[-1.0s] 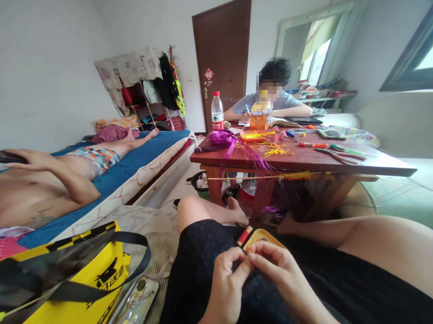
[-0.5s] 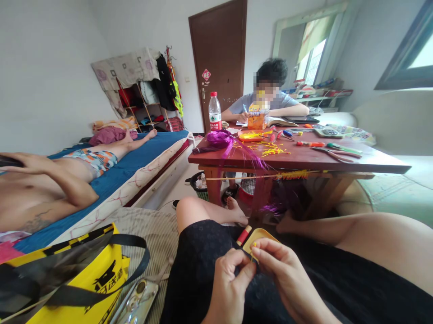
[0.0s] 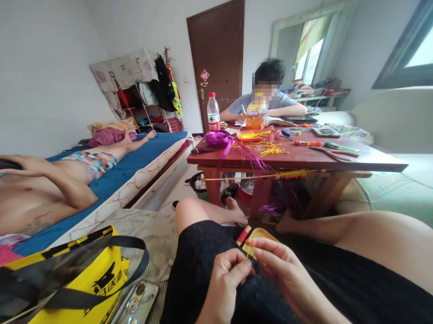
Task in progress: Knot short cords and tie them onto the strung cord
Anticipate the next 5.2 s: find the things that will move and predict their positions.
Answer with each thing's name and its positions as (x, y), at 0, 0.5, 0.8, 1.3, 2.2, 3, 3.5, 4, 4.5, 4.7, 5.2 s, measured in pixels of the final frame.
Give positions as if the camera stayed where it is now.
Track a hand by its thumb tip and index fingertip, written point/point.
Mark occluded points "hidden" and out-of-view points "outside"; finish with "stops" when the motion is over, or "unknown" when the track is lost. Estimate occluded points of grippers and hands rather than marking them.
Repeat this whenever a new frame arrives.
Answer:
left hand: (252, 259)/(252, 279) (253, 264)/(253, 282) (254, 261)/(257, 277) (249, 259)/(251, 280) (249, 253)/(249, 275) (243, 251)/(249, 274) (243, 250)/(248, 272) (245, 251)/(248, 274) stops
right hand: (253, 249)/(247, 245) (255, 241)/(249, 243) (253, 246)/(254, 258) (252, 249)/(252, 256) (250, 250)/(252, 262) (252, 250)/(254, 262) (252, 251)/(253, 260) (252, 248)/(255, 262) (250, 248)/(253, 264) (249, 248)/(254, 265) (250, 250)/(250, 261)

